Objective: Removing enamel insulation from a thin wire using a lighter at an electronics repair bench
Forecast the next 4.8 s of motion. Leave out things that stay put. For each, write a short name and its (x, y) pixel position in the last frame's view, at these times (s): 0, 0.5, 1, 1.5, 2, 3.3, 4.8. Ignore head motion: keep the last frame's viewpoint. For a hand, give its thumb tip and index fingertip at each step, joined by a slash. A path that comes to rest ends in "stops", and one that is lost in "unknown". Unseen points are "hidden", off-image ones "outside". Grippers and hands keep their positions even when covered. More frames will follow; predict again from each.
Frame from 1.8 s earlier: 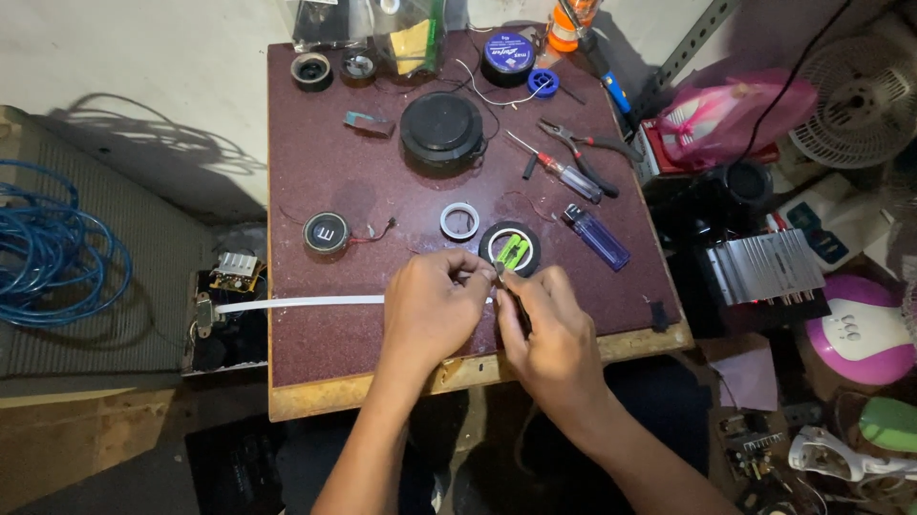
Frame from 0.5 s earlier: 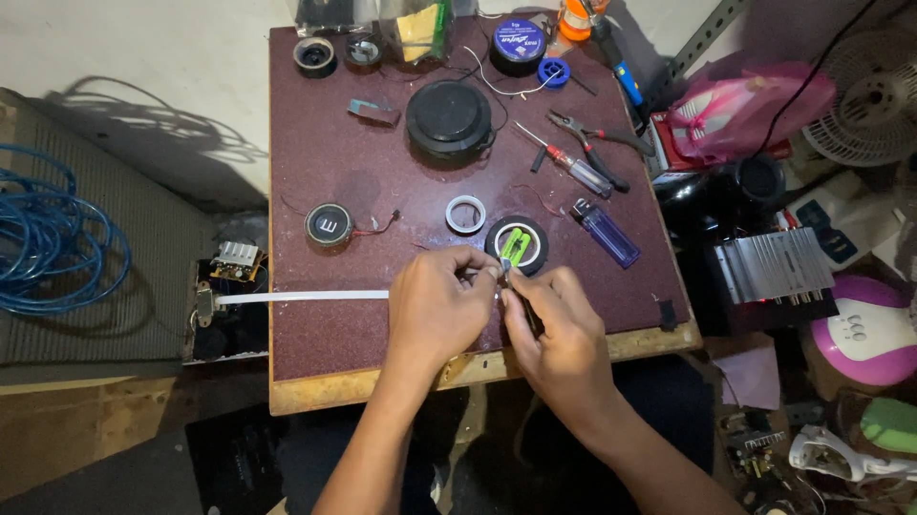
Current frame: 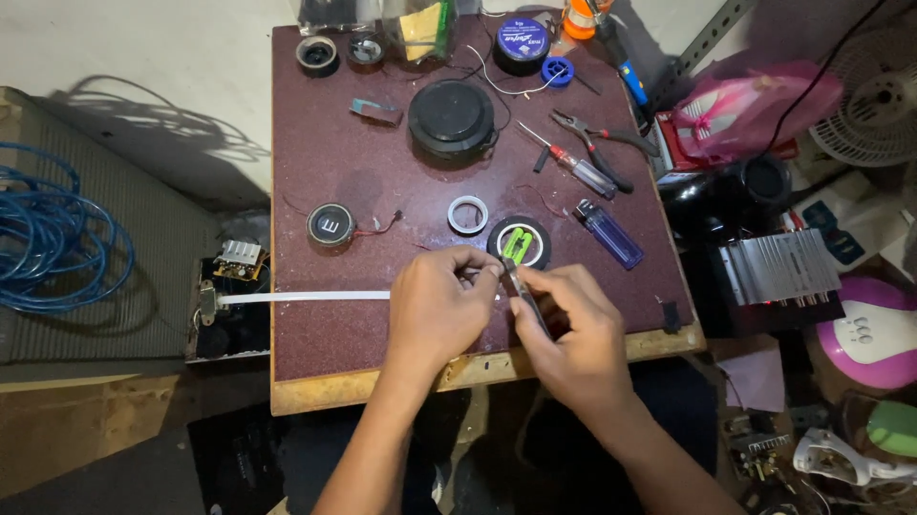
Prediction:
right hand: (517, 297)/(520, 270) (523, 301)/(512, 274) (519, 300)/(502, 274) (520, 295)/(507, 272) (517, 295)/(508, 273) (526, 291)/(521, 270) (522, 294)/(516, 279)

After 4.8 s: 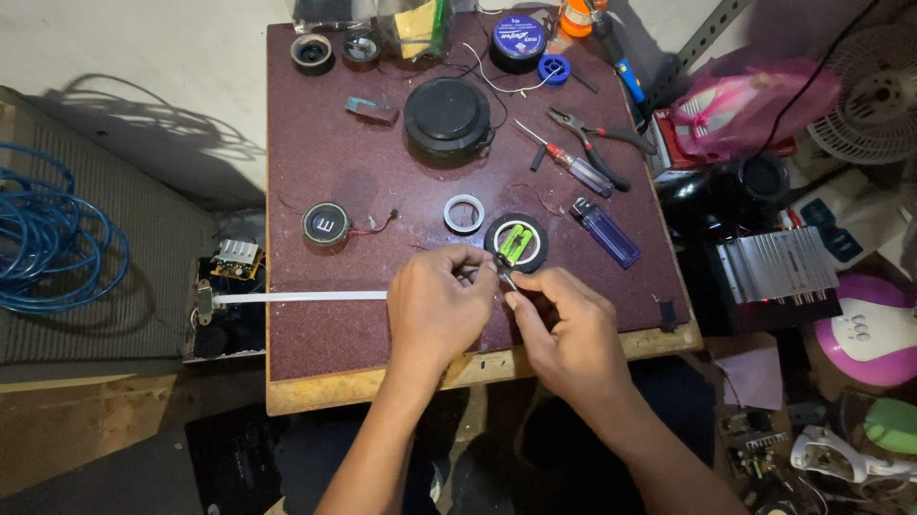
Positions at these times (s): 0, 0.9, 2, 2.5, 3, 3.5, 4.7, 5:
green battery pack with thin wires: (514, 243) (514, 243) (514, 243) (514, 243) (513, 246) (512, 249) (508, 270) (513, 272)
thin metal cutter blade: (510, 282) (508, 278) (565, 260) (506, 257) (497, 254) (535, 247) hidden hidden
left hand: (490, 268)/(493, 267) (491, 269)/(492, 262) (491, 271)/(498, 268) (492, 270)/(502, 262) (490, 269)/(497, 260) (489, 269)/(497, 260) (484, 254)/(472, 225) (486, 269)/(409, 165)
right hand: (517, 294)/(512, 278) (508, 294)/(510, 280) (529, 259)/(527, 251) (511, 262)/(525, 271) (510, 259)/(523, 267) (515, 269)/(511, 241) (500, 281)/(510, 252) (503, 290)/(518, 256)

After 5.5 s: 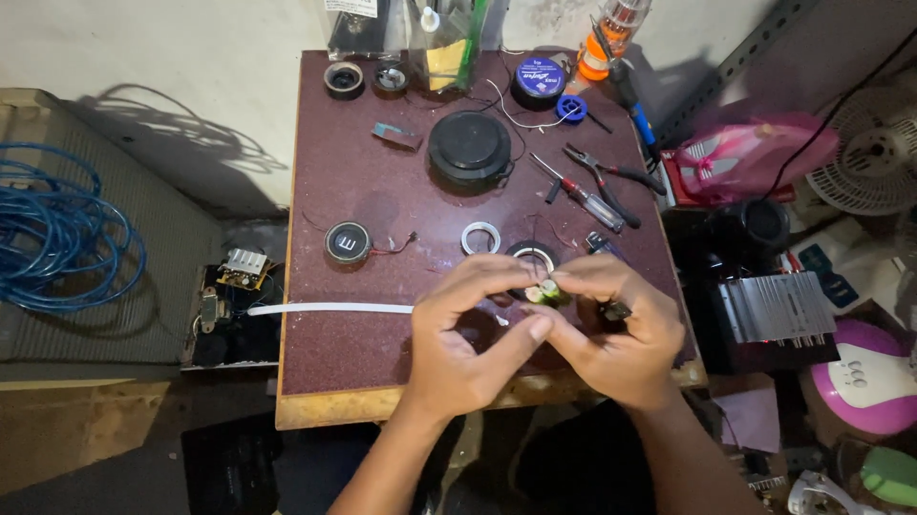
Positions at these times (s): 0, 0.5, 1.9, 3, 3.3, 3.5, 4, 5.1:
green battery pack with thin wires: (543, 292) (465, 247) (491, 268) (517, 277) (516, 276) (499, 279) (533, 300) (543, 307)
purple lighter: (603, 248) (603, 248) (593, 299) (594, 309) (598, 307) (630, 278) (652, 268) (662, 273)
left hand: (559, 323)/(541, 282) (455, 247)/(454, 245) (492, 271)/(497, 259) (511, 279)/(518, 274) (507, 279)/(518, 272) (513, 278)/(512, 262) (545, 310)/(536, 282) (554, 320)/(549, 293)
right hand: (531, 296)/(551, 275) (519, 292)/(532, 244) (584, 280)/(564, 239) (576, 288)/(564, 262) (581, 284)/(571, 259) (619, 257)/(600, 218) (605, 271)/(580, 250) (603, 290)/(596, 291)

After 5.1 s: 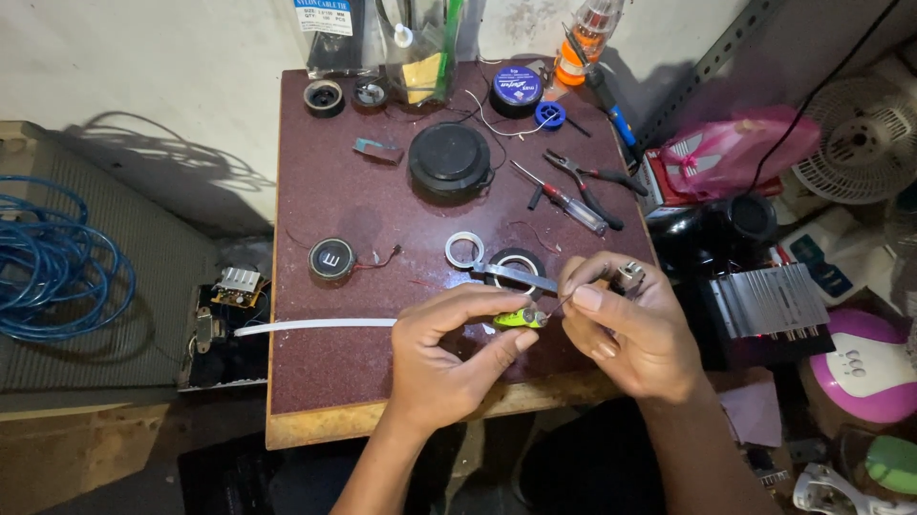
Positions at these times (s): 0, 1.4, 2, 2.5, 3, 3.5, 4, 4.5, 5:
green battery pack with thin wires: (519, 318) (524, 317) (523, 316) (526, 316) (523, 317) (508, 316) (507, 320) (499, 320) (498, 342)
purple lighter: (628, 280) (619, 302) (619, 302) (612, 305) (607, 315) (588, 326) (579, 337) (562, 334) (572, 316)
left hand: (533, 329)/(527, 303) (533, 334)/(531, 304) (533, 333)/(530, 303) (533, 334)/(531, 303) (529, 332)/(529, 302) (525, 323)/(527, 310) (524, 328)/(526, 321) (511, 321)/(510, 316) (516, 319)/(510, 309)
right hand: (580, 297)/(573, 298) (555, 308)/(543, 308) (554, 309)/(545, 306) (553, 304)/(548, 309) (553, 302)/(548, 297) (539, 309)/(534, 301) (537, 315)/(536, 305) (522, 319)/(521, 308) (524, 306)/(518, 298)

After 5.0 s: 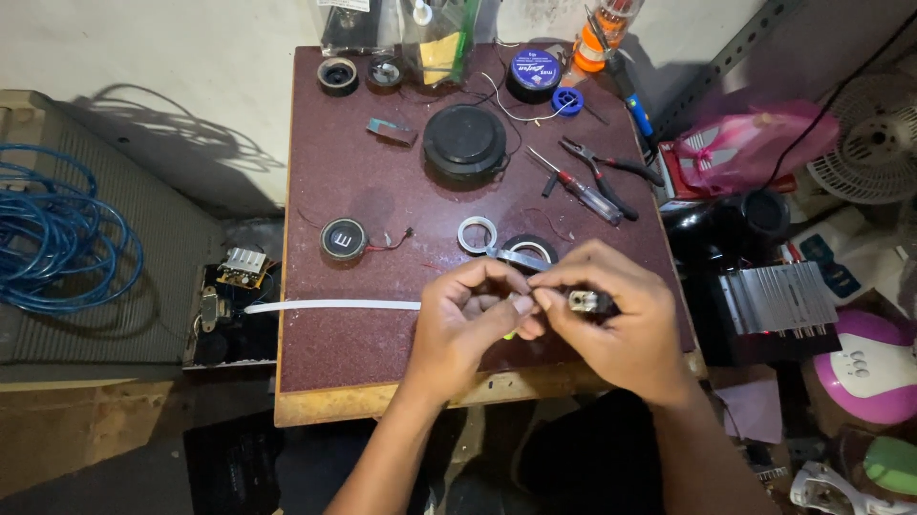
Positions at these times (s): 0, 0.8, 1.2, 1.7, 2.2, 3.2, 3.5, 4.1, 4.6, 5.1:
green battery pack with thin wires: (512, 326) (530, 321) (533, 321) (535, 323) (533, 296) (545, 311) (545, 314) (546, 320) (547, 320) (539, 309)
purple lighter: (589, 302) (615, 293) (611, 292) (601, 294) (633, 282) (642, 270) (638, 271) (629, 274) (628, 277) (640, 270)
left hand: (530, 304)/(524, 294) (533, 310)/(541, 278) (539, 311)/(543, 281) (540, 314)/(541, 283) (543, 314)/(532, 272) (565, 320)/(560, 287) (563, 319)/(563, 290) (564, 325)/(561, 298) (565, 324)/(568, 300) (554, 313)/(555, 282)
right hand: (540, 290)/(534, 283) (553, 296)/(546, 295) (553, 296)/(549, 300) (553, 297)/(553, 301) (572, 283)/(565, 262) (573, 276)/(571, 279) (568, 279)/(567, 282) (559, 279)/(557, 279) (555, 293)/(554, 290) (572, 280)/(565, 272)

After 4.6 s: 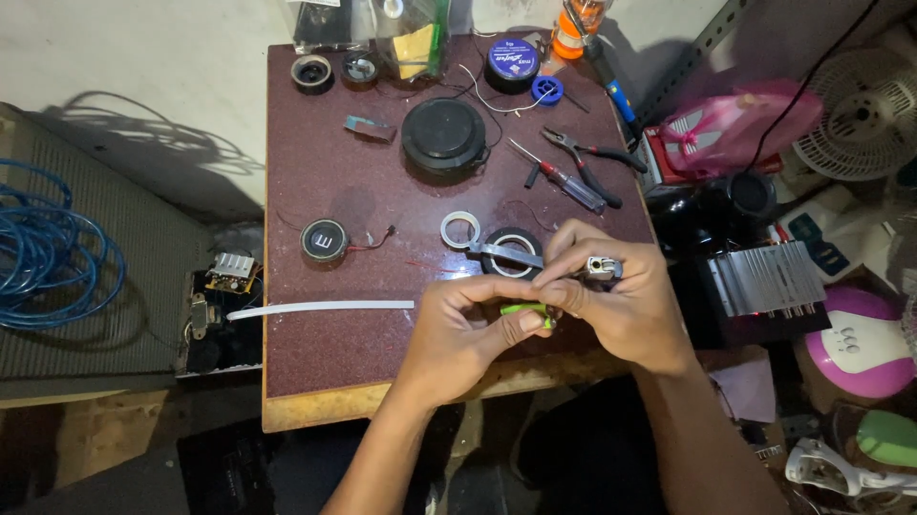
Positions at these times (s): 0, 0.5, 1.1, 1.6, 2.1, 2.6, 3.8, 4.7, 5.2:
green battery pack with thin wires: (529, 313) (521, 303) (495, 274) (514, 286) (524, 266) (543, 288) (530, 289) stops
purple lighter: (603, 267) (616, 259) (573, 229) stops
left hand: (546, 317)/(550, 292) (536, 306)/(537, 274) (510, 288)/(490, 240) (538, 302)/(514, 249) (548, 290)/(495, 228) (532, 278)/(523, 259) (503, 283)/(509, 280) stops
right hand: (535, 286)/(534, 283) (552, 273)/(545, 264) (575, 219)/(558, 206) (564, 222)/(563, 211) (535, 274)/(527, 256) (553, 285)/(549, 267) (542, 289)/(534, 271) (535, 288)/(527, 263) (535, 286)/(525, 271)

